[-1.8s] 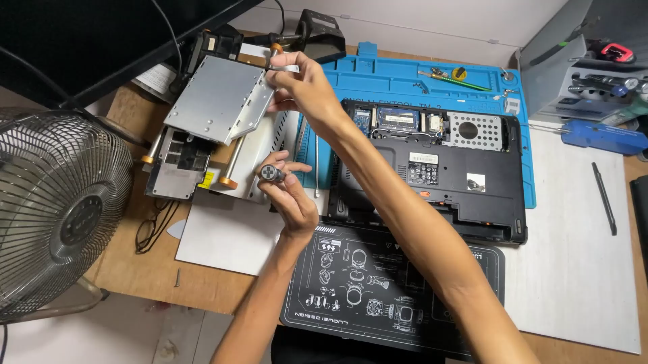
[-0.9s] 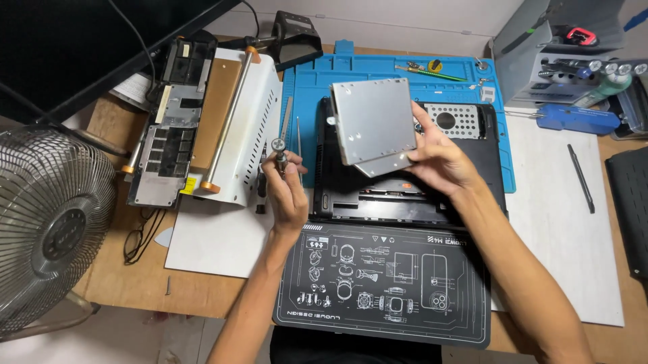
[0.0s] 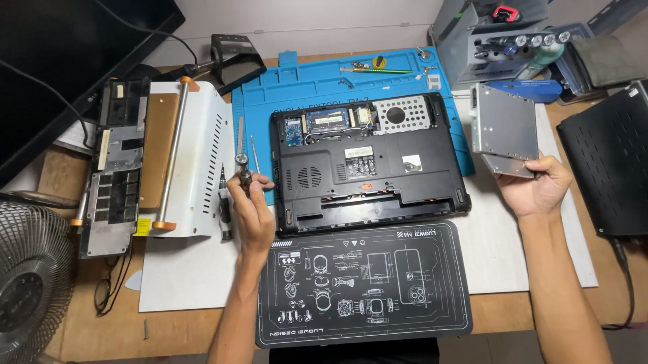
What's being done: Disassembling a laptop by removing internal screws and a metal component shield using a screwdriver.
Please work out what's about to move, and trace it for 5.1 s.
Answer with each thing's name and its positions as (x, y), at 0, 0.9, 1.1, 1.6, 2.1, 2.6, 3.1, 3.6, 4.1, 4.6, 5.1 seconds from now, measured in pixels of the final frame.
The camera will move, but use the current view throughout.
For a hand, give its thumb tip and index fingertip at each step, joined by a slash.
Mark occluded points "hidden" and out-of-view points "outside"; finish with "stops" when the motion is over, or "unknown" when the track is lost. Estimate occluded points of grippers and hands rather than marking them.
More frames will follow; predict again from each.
silver optical disc drive: (506, 129) (497, 154) (500, 152) (489, 157) (485, 157) (484, 156) (477, 158) (476, 159) (476, 159) (474, 158) (462, 159)
right hand: (531, 163)/(518, 129) (524, 144)/(513, 134) (529, 143)/(538, 132) (521, 146)/(519, 131) (515, 146)/(517, 137) (516, 147)/(519, 139) (504, 149)/(505, 144) (505, 149)/(505, 146) (506, 151)/(503, 148) (510, 153)/(503, 147) (477, 158)/(475, 151)

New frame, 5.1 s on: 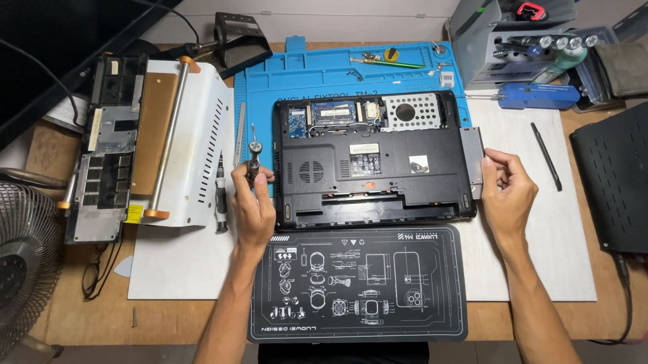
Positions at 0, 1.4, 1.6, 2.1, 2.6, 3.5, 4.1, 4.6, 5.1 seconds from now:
dark screwdriver with silver cap: (254, 162) (254, 163) (254, 161) (303, 145) (380, 132) (391, 132) (320, 100) (284, 114) (285, 113)
left hand: (258, 178)/(260, 168) (257, 177)/(259, 167) (252, 175)/(251, 163) (309, 162)/(314, 143) (390, 150)/(390, 135) (393, 149)/(397, 137) (339, 110)/(334, 98) (299, 118)/(296, 105) (299, 118)/(297, 107)
right hand: (489, 162)/(487, 153) (490, 159)/(490, 151) (489, 160)/(488, 153) (489, 159)/(488, 153) (486, 160)/(485, 153) (487, 159)/(485, 153) (489, 161)/(486, 153) (481, 163)/(472, 154) (468, 166)/(471, 155)

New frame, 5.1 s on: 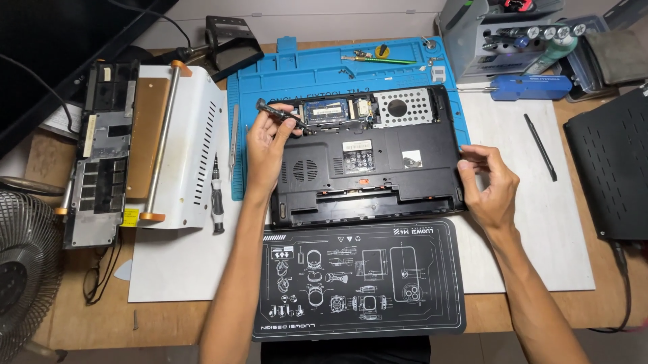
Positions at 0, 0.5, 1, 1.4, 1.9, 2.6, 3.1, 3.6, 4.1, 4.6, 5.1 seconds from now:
dark screwdriver with silver cap: (277, 113) (375, 160) (394, 166) (383, 165) (416, 188) (388, 141) (399, 66) (395, 54) (398, 54) (386, 61) (378, 68)
left hand: (291, 118)/(289, 107) (382, 173)/(389, 160) (388, 178)/(396, 169) (394, 175)/(393, 163) (389, 186)/(413, 176) (387, 151)/(382, 136) (378, 99)/(377, 77) (372, 106)/(368, 88) (306, 103)/(304, 89) (290, 124)/(281, 102) (289, 124)/(282, 104)
right hand: (461, 159)/(464, 148) (457, 159)/(461, 148) (457, 159)/(462, 148) (459, 159)/(463, 150) (421, 202)/(428, 183) (386, 149)/(387, 134) (399, 61)/(397, 61) (393, 47)/(397, 52) (396, 48)/(402, 53) (382, 54)/(395, 56) (374, 64)/(389, 65)

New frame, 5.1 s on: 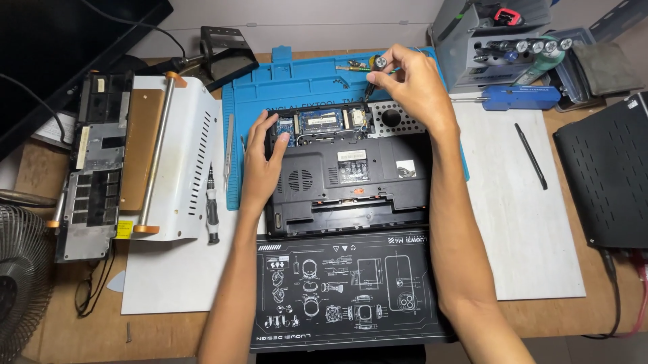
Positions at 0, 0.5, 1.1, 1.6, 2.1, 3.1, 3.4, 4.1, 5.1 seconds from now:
right hand: (369, 76)/(383, 77) (369, 78)/(383, 77) (371, 77)/(374, 79) (367, 82)/(373, 78) (361, 82)/(374, 77) (369, 79)/(383, 78) (358, 88)/(381, 79) (352, 91)/(375, 75) (369, 89)/(372, 78)

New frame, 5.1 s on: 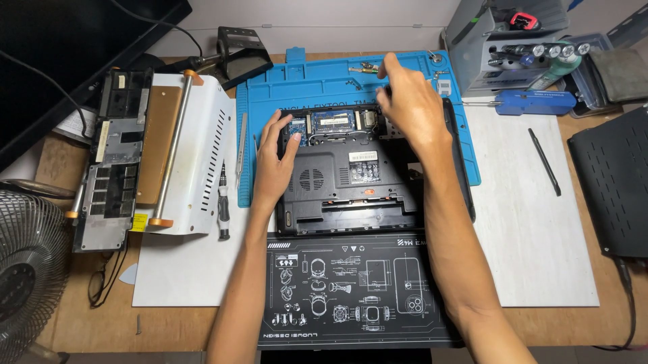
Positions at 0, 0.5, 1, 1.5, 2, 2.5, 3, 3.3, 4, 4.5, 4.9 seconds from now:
right hand: (383, 90)/(386, 79) (372, 91)/(376, 75) (368, 84)/(385, 70) (382, 90)/(380, 74) (382, 76)/(395, 82) (385, 94)/(391, 79) (375, 85)/(394, 80) (371, 88)/(390, 76) (373, 85)/(388, 76) (382, 85)/(392, 75) (383, 86)/(382, 76)

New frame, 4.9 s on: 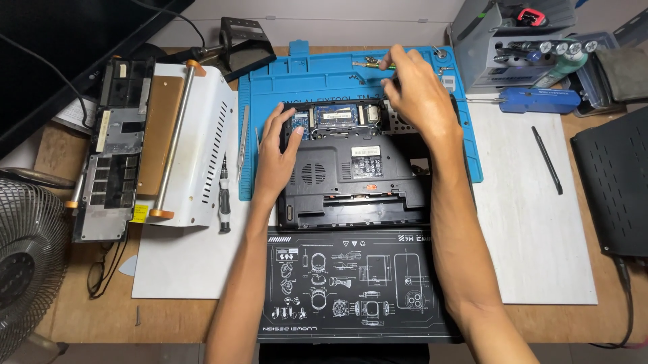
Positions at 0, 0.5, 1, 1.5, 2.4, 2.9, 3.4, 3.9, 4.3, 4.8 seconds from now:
dark screwdriver with silver cap: (394, 82) (391, 84) (396, 86) (394, 86) (398, 80) (388, 89) (412, 143) (415, 157) (416, 161) (415, 164)
right hand: (388, 81)/(387, 70) (390, 90)/(380, 71) (390, 87)/(395, 77) (385, 90)/(391, 72) (394, 86)/(389, 68) (379, 96)/(376, 76) (403, 154)/(394, 134) (407, 168)/(400, 154) (408, 172)/(404, 161) (404, 175)/(401, 163)

